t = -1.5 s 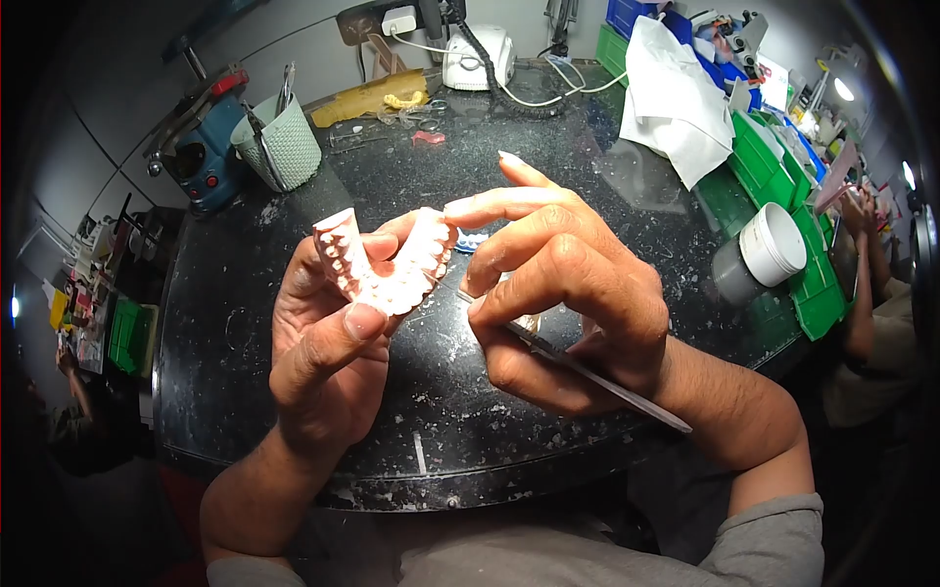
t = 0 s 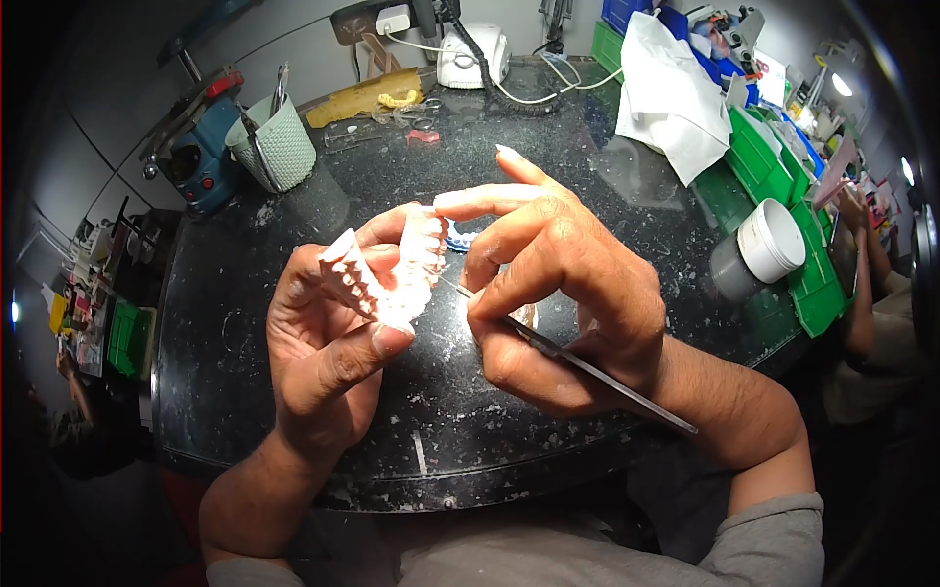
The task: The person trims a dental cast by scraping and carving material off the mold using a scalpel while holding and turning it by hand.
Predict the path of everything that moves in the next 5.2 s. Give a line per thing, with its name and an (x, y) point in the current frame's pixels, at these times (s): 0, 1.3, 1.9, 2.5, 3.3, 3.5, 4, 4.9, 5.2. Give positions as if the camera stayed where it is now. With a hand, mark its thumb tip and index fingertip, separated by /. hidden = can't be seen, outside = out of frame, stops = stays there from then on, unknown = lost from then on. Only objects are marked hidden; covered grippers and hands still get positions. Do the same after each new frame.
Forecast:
pink dental cast: (389, 282) (393, 280) (382, 276) (371, 270) (370, 281) (371, 283) (372, 282) (381, 287) (380, 289)
steel scalpel: (570, 358) (579, 358) (574, 358) (564, 376) (557, 370) (551, 367) (560, 368) (588, 371) (584, 368)
left hand: (403, 342)/(364, 256) (375, 334)/(373, 235) (354, 319)/(366, 228) (324, 313)/(359, 215) (351, 347)/(348, 217) (357, 351)/(350, 223) (359, 343)/(358, 225) (381, 361)/(363, 244) (381, 363)/(360, 245)
right hand: (486, 320)/(490, 315) (484, 325)/(493, 315) (486, 326)/(497, 321) (471, 336)/(474, 319) (466, 343)/(473, 331) (461, 350)/(469, 331) (465, 347)/(479, 327) (485, 335)/(500, 321) (485, 333)/(500, 322)

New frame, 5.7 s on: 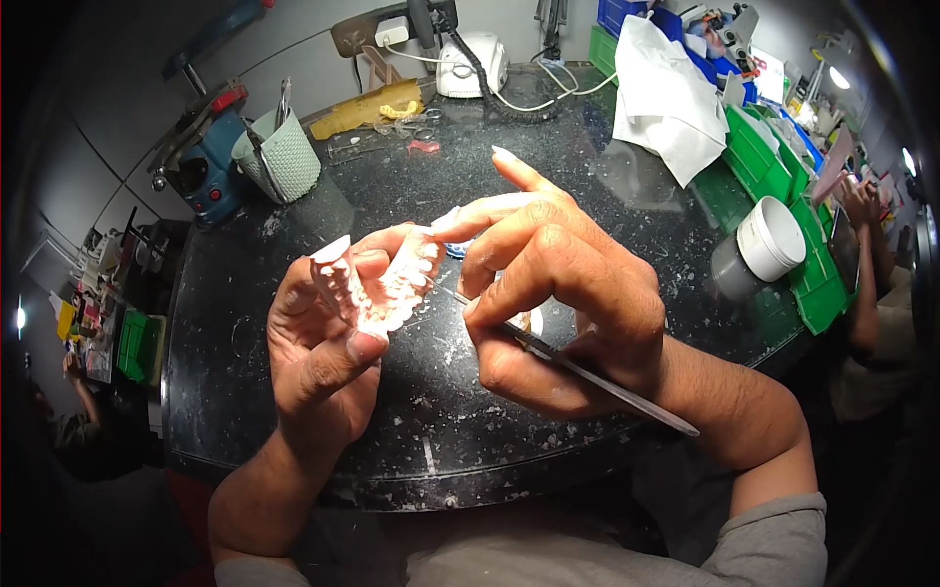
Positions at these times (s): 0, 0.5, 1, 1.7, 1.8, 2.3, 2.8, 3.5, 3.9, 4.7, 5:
pink dental cast: (376, 292) (371, 290) (368, 287) (364, 277) (363, 275) (370, 270) (367, 269) (381, 291) (379, 298) stops
steel scalpel: (573, 365) (566, 364) (565, 365) (567, 362) (567, 363) (590, 405) (636, 336) (539, 317) (547, 310) stops
left hand: (375, 355)/(364, 248) (356, 343)/(357, 239) (345, 328)/(348, 249) (293, 295)/(357, 234) (283, 283)/(362, 229) (299, 270)/(367, 220) (300, 249)/(377, 226) (310, 249)/(390, 228) (307, 250)/(391, 235) (309, 261)/(390, 232) (313, 264)/(393, 234)
right hand: (475, 339)/(487, 322) (481, 323)/(482, 318) (484, 313)/(485, 312) (491, 309)/(492, 305) (495, 315)/(492, 308) (515, 347)/(474, 313) (552, 268)/(481, 188) (473, 292)/(452, 266) (481, 288)/(464, 269) stops

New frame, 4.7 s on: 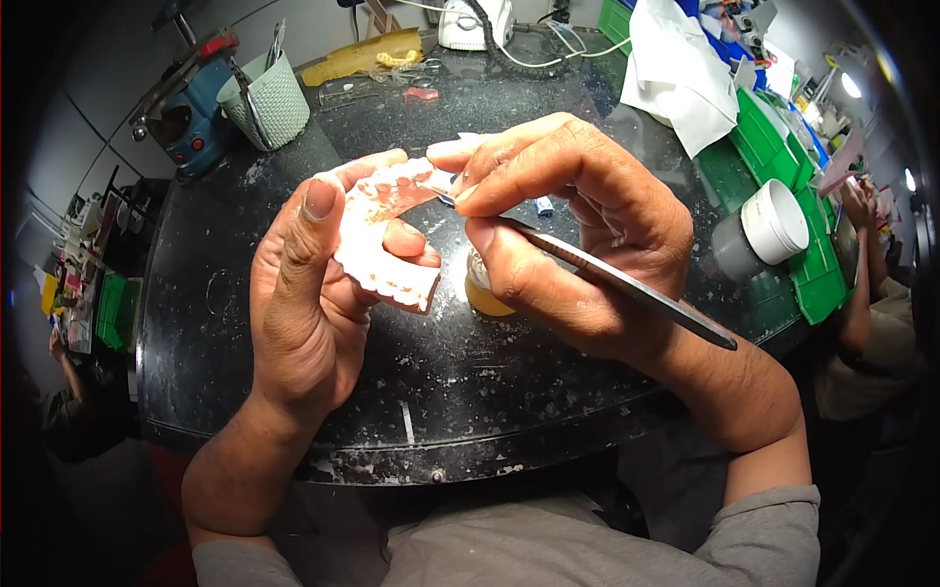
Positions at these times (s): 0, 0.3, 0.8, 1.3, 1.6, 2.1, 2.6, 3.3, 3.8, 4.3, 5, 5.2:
pink dental cast: (373, 235) (375, 236) (374, 235) (441, 241) (408, 215) (397, 220) (396, 223) (395, 224) (394, 225) (422, 248) (422, 203) (444, 216)
steel scalpel: (582, 260) (575, 259) (574, 266) (582, 270) (543, 301) (531, 309) (534, 310) (536, 310) (536, 310) (586, 319) (587, 292) (606, 287)
left hand: (287, 186)/(384, 162) (291, 188)/(387, 164) (291, 182)/(383, 159) (392, 253)/(436, 191) (376, 239)/(407, 156) (380, 250)/(397, 169) (376, 259)/(394, 172) (380, 263)/(394, 173) (382, 265)/(397, 173) (377, 299)/(384, 190) (412, 274)/(373, 184) (456, 306)/(381, 138)
right hand: (489, 223)/(474, 206) (489, 230)/(474, 199) (494, 229)/(473, 211) (501, 230)/(488, 195) (469, 251)/(458, 235) (458, 277)/(442, 259) (453, 279)/(443, 251) (458, 276)/(442, 251) (456, 274)/(444, 256) (475, 269)/(514, 227) (449, 205)/(454, 221) (459, 202)/(466, 216)

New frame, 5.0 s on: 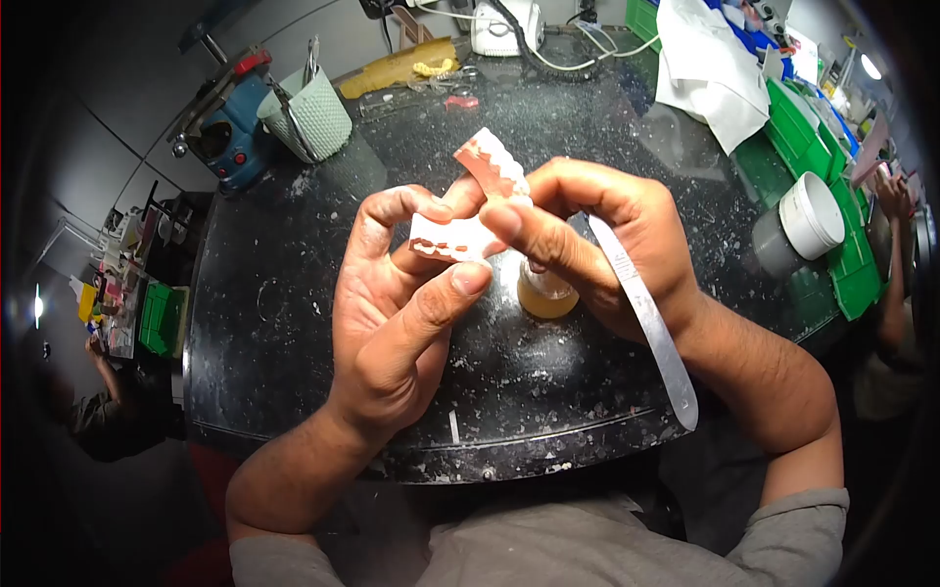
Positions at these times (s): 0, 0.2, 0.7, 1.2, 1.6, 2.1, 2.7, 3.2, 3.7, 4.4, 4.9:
pink dental cast: (477, 213) (499, 225) (495, 224) (452, 199) (436, 192) (410, 182) (406, 184) stops
steel scalpel: (634, 293) (652, 288) (669, 269) (703, 190) (660, 178) (640, 168) (592, 281) (568, 339) (564, 339) (569, 343) (573, 343)
left hand: (472, 281)/(430, 196) (513, 310)/(434, 152) (510, 302)/(444, 132) (489, 271)/(377, 125) (480, 263)/(368, 116) (463, 246)/(348, 123) (471, 252)/(331, 128) (469, 264)/(318, 138) (449, 252)/(311, 142) (452, 247)/(306, 140) (465, 253)/(309, 140)
right hand: (503, 214)/(507, 228) (512, 211)/(518, 223) (541, 163)/(516, 200) (571, 137)/(564, 125) (509, 190)/(561, 195) (553, 150)/(530, 133) (518, 266)/(486, 222) (497, 291)/(478, 286) (500, 292)/(471, 287) (505, 295)/(480, 288) (503, 296)/(486, 290)

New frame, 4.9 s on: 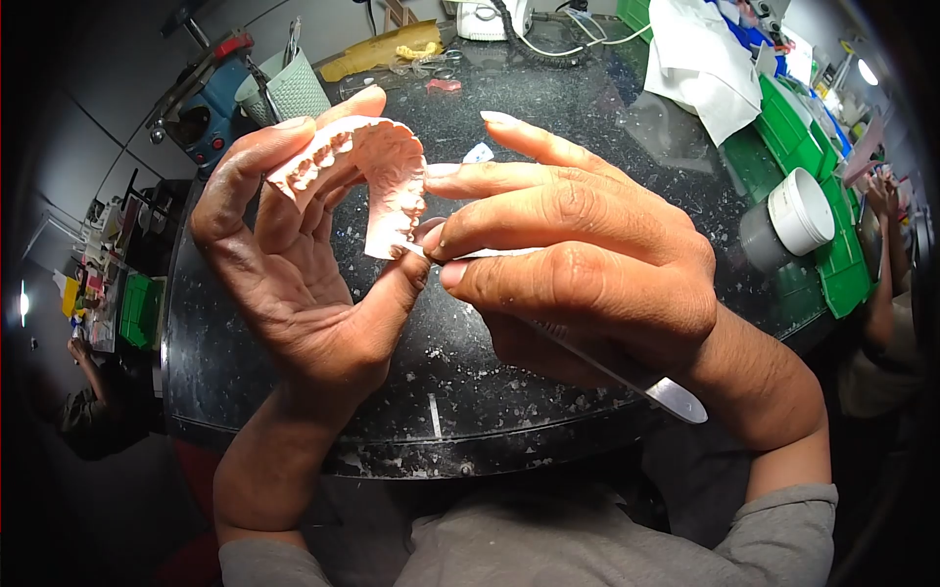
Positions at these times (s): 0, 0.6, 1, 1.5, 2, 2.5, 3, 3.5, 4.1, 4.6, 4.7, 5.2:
steel scalpel: (555, 338) (564, 336) (557, 337) (562, 335) (579, 312) (578, 269) (586, 260) (588, 262) (571, 266) (551, 310) (552, 311) (560, 309)
left hand: (440, 239)/(272, 117) (441, 244)/(276, 121) (446, 251)/(280, 121) (460, 268)/(295, 116) (447, 246)/(284, 118) (450, 246)/(299, 113) (438, 237)/(299, 104) unknown
right hand: (479, 285)/(460, 278) (483, 286)/(471, 280) (481, 284)/(462, 283) (484, 287)/(480, 266) (484, 278)/(473, 259) (491, 273)/(480, 245) (498, 259)/(489, 230) (494, 256)/(483, 231) (478, 267)/(474, 222) (472, 278)/(459, 266) (472, 278)/(460, 268) (486, 275)/(475, 276)

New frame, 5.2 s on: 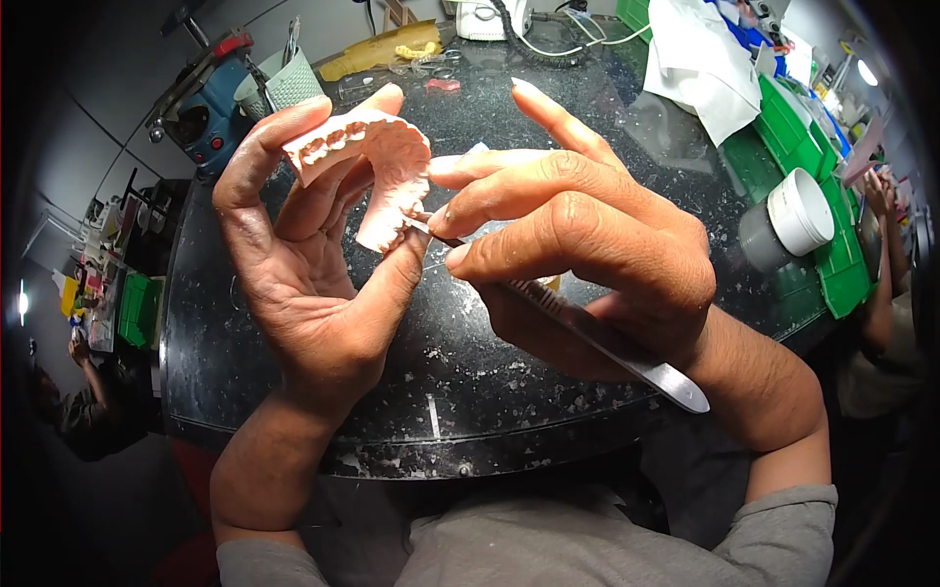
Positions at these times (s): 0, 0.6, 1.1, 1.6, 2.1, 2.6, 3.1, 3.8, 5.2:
pink dental cast: (383, 170) (387, 166) (386, 165) (390, 167) (394, 176) (378, 194) (373, 203) (372, 202) (483, 259)
steel scalpel: (558, 308) (562, 309) (566, 308) (575, 289) (577, 288) (584, 209) (575, 216) (575, 212) (574, 135)
left hand: (416, 228)/(297, 99) (426, 232)/(307, 96) (433, 236)/(305, 101) (426, 232)/(303, 90) (429, 238)/(290, 75) (483, 314)/(265, 90) (496, 326)/(260, 92) (487, 334)/(266, 88) (501, 345)/(485, 201)
right hand: (483, 274)/(472, 274) (486, 271)/(470, 270) (480, 261)/(473, 255) (493, 252)/(484, 232) (495, 268)/(487, 240) (543, 241)/(530, 203) (525, 252)/(529, 212) (525, 249)/(529, 215) (506, 146)/(523, 207)

